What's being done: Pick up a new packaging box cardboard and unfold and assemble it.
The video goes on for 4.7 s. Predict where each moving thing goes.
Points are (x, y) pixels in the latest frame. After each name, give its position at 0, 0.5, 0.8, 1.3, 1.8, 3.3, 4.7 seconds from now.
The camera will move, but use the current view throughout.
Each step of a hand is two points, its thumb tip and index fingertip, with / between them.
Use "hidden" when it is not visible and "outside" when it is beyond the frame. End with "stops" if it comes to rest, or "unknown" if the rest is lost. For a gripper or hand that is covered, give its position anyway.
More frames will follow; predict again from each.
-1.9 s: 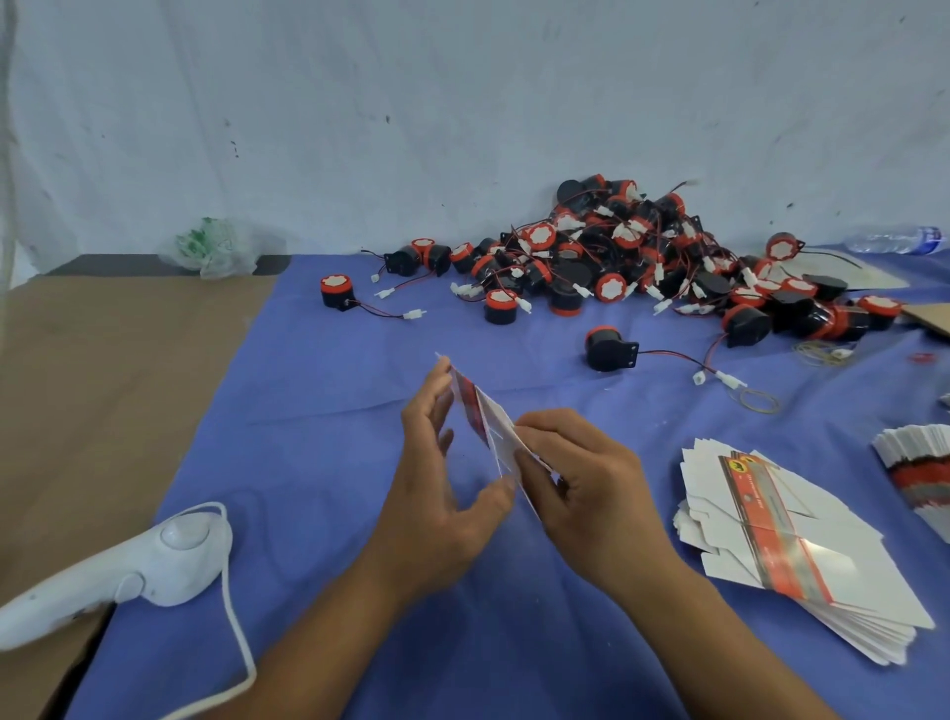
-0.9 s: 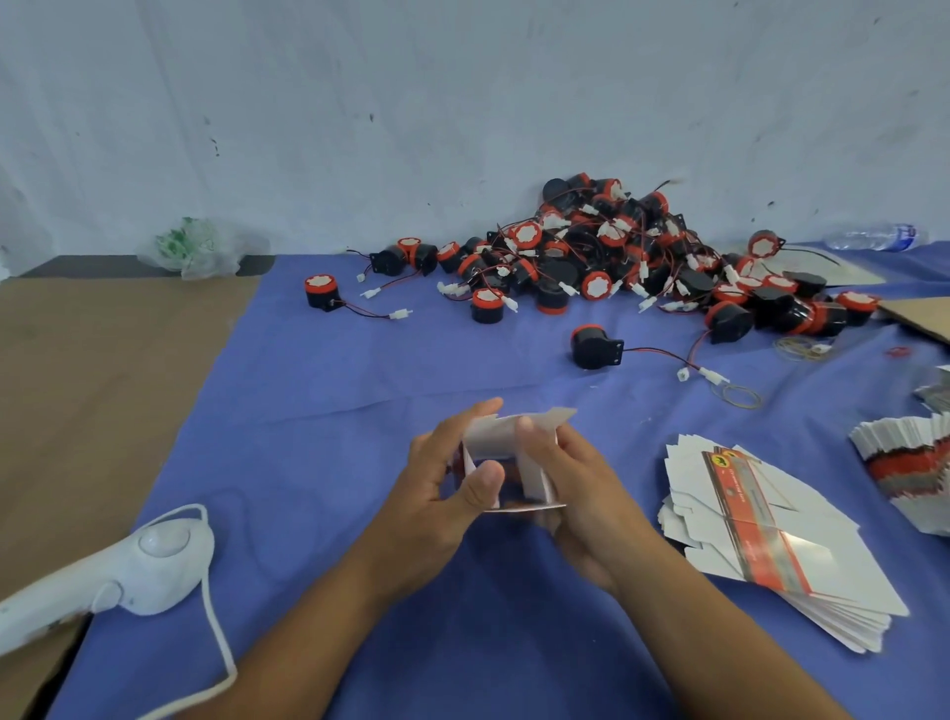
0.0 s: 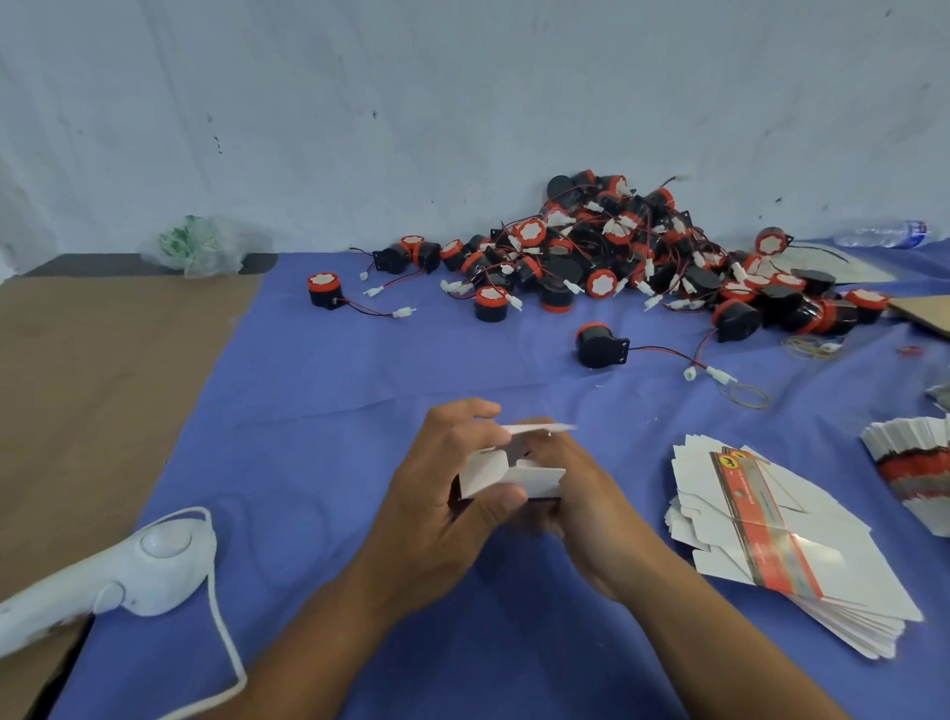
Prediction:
red and white cardboard box: (512, 468) (498, 467) (499, 467) (552, 531) (503, 486) (484, 493) (474, 490)
left hand: (520, 470)/(511, 428) (483, 452)/(497, 423) (482, 460)/(489, 418) (578, 606)/(554, 437) (544, 530)/(495, 417) (520, 522)/(474, 420) (501, 515)/(462, 422)
right hand: (518, 442)/(488, 448) (518, 442)/(494, 417) (508, 443)/(505, 407) (521, 502)/(504, 411) (492, 463)/(482, 451) (484, 476)/(471, 403) (491, 472)/(461, 447)

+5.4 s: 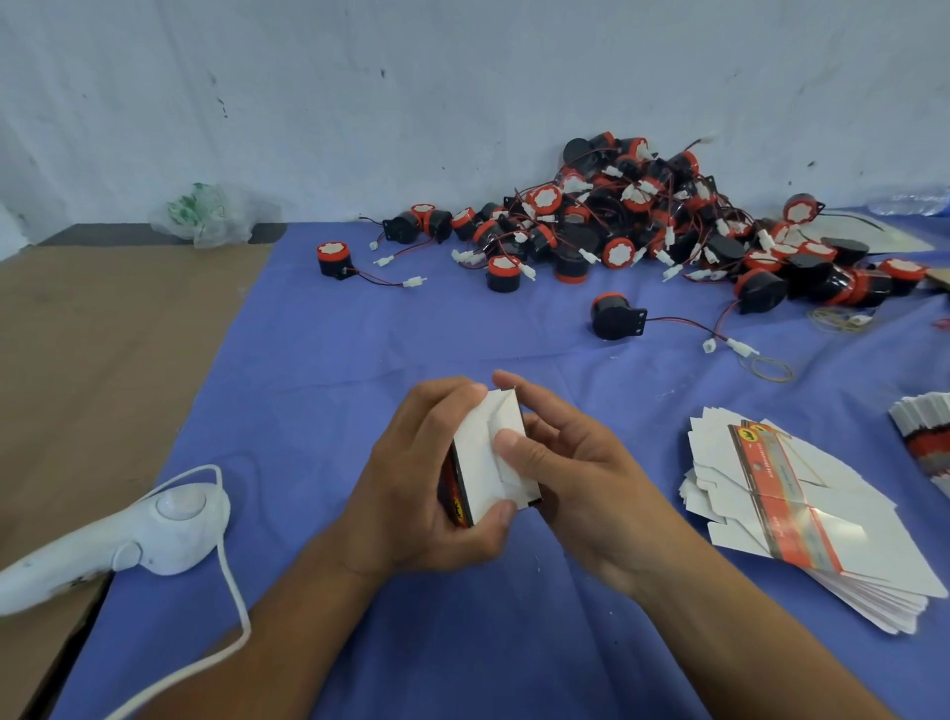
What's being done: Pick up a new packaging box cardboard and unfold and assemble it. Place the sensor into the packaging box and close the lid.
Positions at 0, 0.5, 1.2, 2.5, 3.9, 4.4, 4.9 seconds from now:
red and white cardboard box: (488, 457) (496, 446) (511, 439) (511, 447) (515, 450) (515, 445) (524, 433)
red and black wired sensor: (613, 316) (613, 316) (613, 316) (578, 344) (530, 406) (536, 432) (540, 427)
left hand: (510, 486)/(485, 390) (538, 472)/(491, 372) (488, 443)/(456, 426) (517, 482)/(477, 431) (514, 479)/(471, 444) (504, 465)/(472, 436) (521, 443)/(531, 434)
right hand: (503, 439)/(486, 380) (503, 423)/(502, 361) (530, 417)/(540, 419) (559, 372)/(577, 292) (530, 430)/(539, 416) (545, 443)/(521, 440) (533, 449)/(527, 439)

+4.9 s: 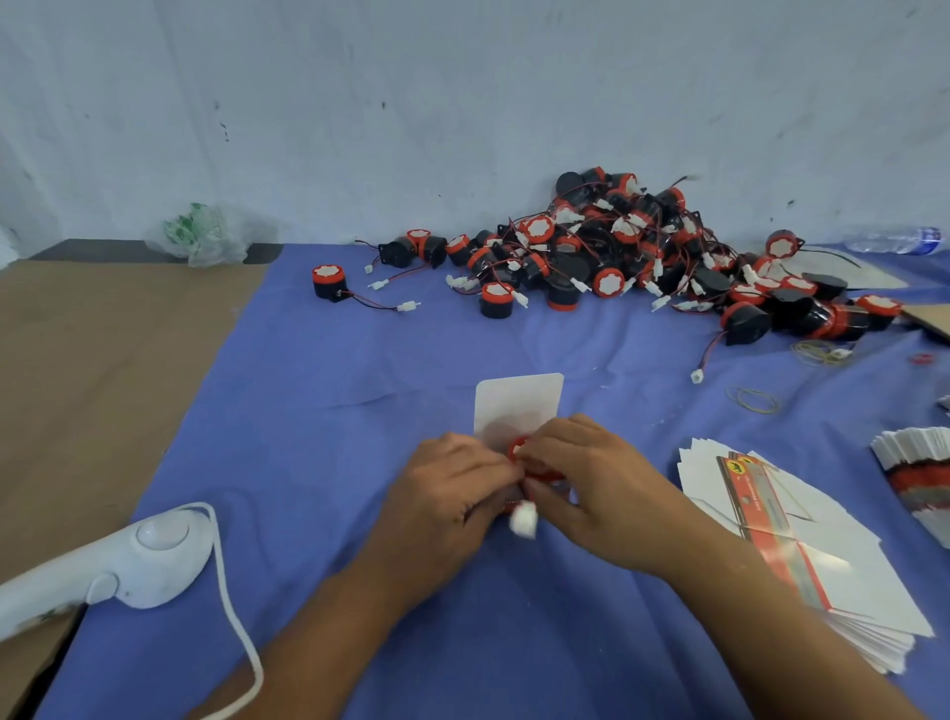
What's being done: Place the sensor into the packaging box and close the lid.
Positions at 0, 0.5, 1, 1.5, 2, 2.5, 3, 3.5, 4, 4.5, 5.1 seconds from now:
red and white cardboard box: (515, 463) (518, 462) (514, 465) (513, 469) (506, 471) (508, 470) (518, 466) (532, 472) (529, 476) (521, 484) (516, 489)
red and black wired sensor: (531, 457) (526, 451) (520, 462) (530, 459) (517, 474) (517, 477) (533, 469) (540, 463) (537, 465) hidden hidden
left hand: (513, 474)/(523, 465) (512, 484)/(533, 482) (515, 496)/(500, 440) (516, 493)/(495, 437) (517, 493)/(513, 444) (522, 495)/(514, 466) (528, 494)/(464, 410) (505, 473)/(518, 442) (515, 471)/(518, 469) (488, 476)/(516, 444) (488, 454)/(511, 439)
right hand: (525, 480)/(518, 469) (528, 435)/(540, 412) (512, 431)/(496, 428) (529, 427)/(533, 429) (520, 458)/(517, 465) (516, 486)/(511, 507) (526, 479)/(517, 462) (546, 456)/(532, 453) (548, 447)/(553, 445) (534, 478)/(508, 451) (529, 467)/(512, 444)

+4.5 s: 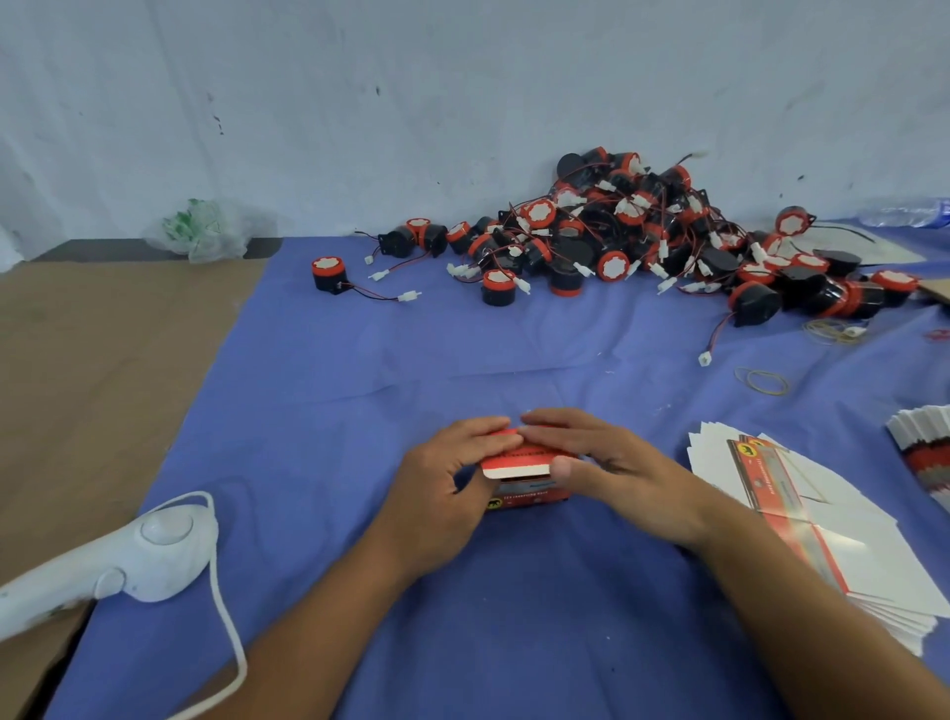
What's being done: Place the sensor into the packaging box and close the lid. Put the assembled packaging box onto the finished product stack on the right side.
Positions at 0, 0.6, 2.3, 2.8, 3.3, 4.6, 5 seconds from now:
red and white cardboard box: (524, 472) (519, 477) (571, 432) hidden hidden hidden hidden
red and black wired sensor: (499, 286) (499, 286) (499, 286) (499, 286) (499, 286) (485, 458) (483, 457)
stack of flat box blanks: (807, 527) (807, 527) (807, 527) (807, 527) (807, 527) (792, 520) (792, 512)
left hand: (491, 465)/(519, 432) (489, 442)/(513, 427) (500, 489)/(474, 401) unknown
right hand: (537, 466)/(510, 439) (532, 455)/(514, 432) (559, 473)/(576, 410) unknown

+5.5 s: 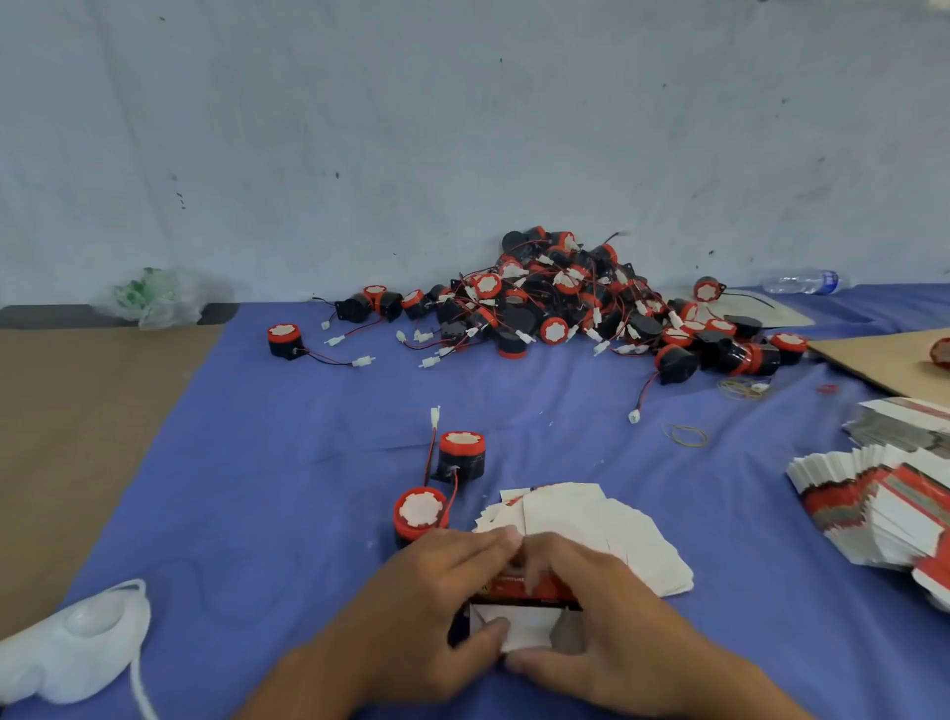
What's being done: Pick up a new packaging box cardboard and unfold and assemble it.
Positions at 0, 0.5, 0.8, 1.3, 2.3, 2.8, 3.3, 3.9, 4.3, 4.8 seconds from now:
stack of flat box blanks: (582, 552) (589, 542) (593, 541) (607, 563) (670, 523) stops
red and white cardboard box: (522, 594) (528, 553) (529, 545) (509, 518) (491, 514) (476, 466) (467, 506) (454, 527) (508, 546) (465, 547)
left hand: (506, 634)/(524, 539) (476, 565)/(492, 566) (482, 551)/(494, 558) (440, 541)/(453, 554) (474, 531)/(490, 469) (495, 548)/(463, 448) (475, 530)/(457, 461) (447, 508)/(455, 492) (496, 539)/(498, 479) (459, 502)/(463, 497)
right hand: (501, 646)/(515, 585) (547, 624)/(543, 508) (586, 626)/(566, 521) (595, 566)/(592, 489) (499, 519)/(508, 438) (509, 522)/(475, 445) (506, 522)/(477, 492) (505, 552)/(483, 452) (517, 519)/(498, 482) (486, 538)/(462, 472)

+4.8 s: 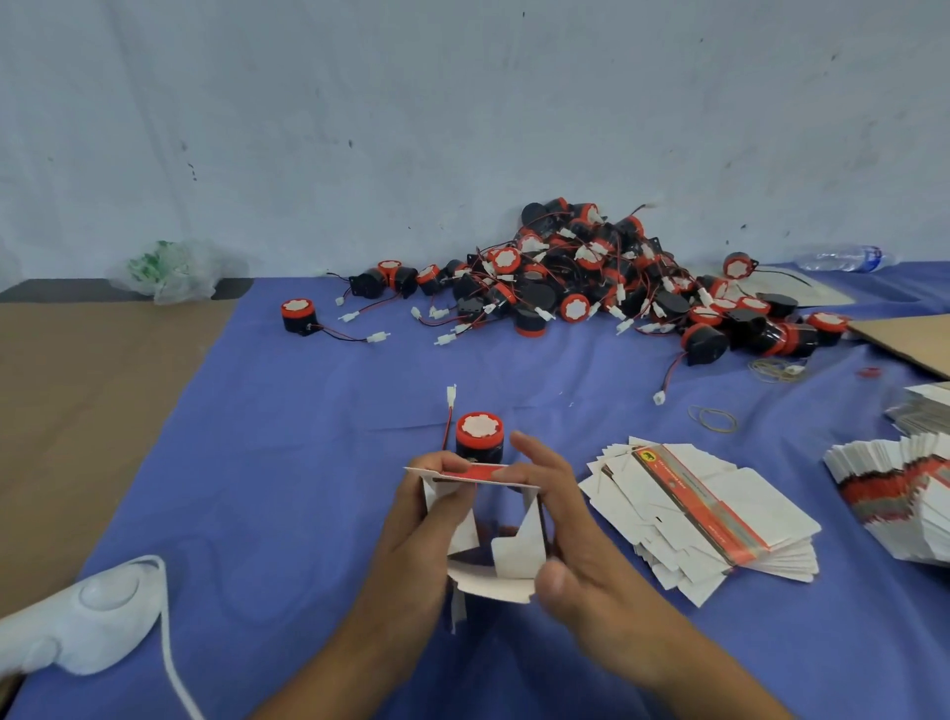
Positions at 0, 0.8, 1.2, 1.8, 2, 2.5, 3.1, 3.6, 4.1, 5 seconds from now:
red and white cardboard box: (484, 531) (537, 527) (521, 522) (521, 516) (522, 559) (497, 520) (495, 533) (494, 538) (489, 543) (500, 526)
left hand: (477, 484)/(482, 479) (540, 559)/(527, 468) (527, 541)/(518, 472) (508, 525)/(520, 467) (547, 598)/(532, 459) (533, 549)/(490, 429) (538, 574)/(506, 453) (543, 584)/(511, 468) (523, 569)/(503, 475) (536, 550)/(509, 455)
right hand: (507, 524)/(481, 453) (586, 447)/(519, 451) (530, 507)/(508, 450) (514, 512)/(518, 432) (510, 554)/(509, 445) (484, 558)/(498, 454) (509, 537)/(498, 443) (498, 547)/(497, 448) (503, 531)/(495, 444) (510, 476)/(510, 404)

